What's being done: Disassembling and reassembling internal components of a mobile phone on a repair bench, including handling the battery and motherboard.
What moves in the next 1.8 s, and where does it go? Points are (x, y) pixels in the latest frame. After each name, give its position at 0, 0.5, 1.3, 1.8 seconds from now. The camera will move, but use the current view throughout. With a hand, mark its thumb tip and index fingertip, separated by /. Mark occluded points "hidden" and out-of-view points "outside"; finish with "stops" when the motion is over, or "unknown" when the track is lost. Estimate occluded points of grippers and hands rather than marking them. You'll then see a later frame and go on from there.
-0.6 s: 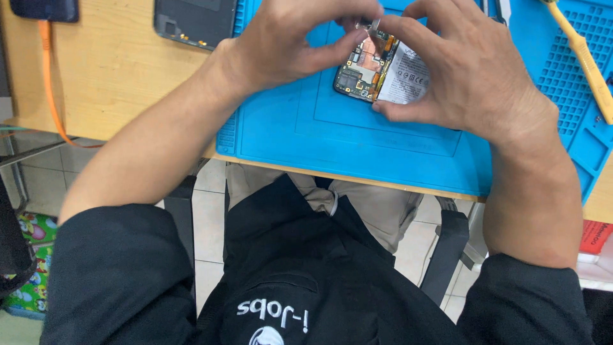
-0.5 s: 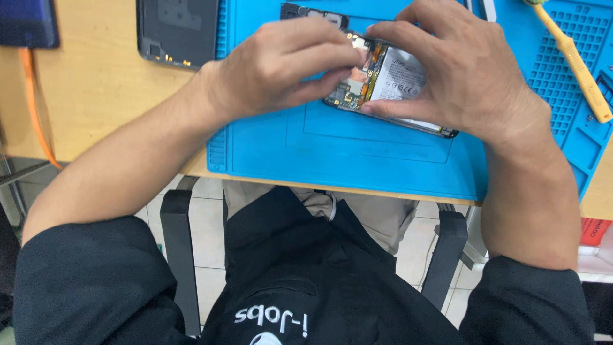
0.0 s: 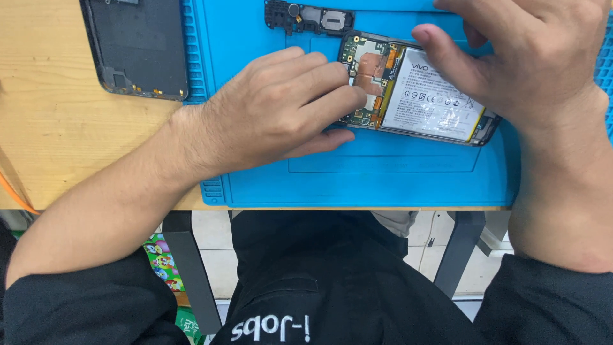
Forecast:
opened smartphone with exposed battery and motherboard: (418, 90) (418, 89) (408, 83) (406, 81)
left hand: (353, 127)/(352, 98) (349, 107)/(341, 105) (332, 93)/(323, 78) (335, 94)/(337, 71)
right hand: (416, 30)/(450, 13) (430, 26)/(450, 18) (375, 96)/(357, 87) (363, 109)/(349, 97)

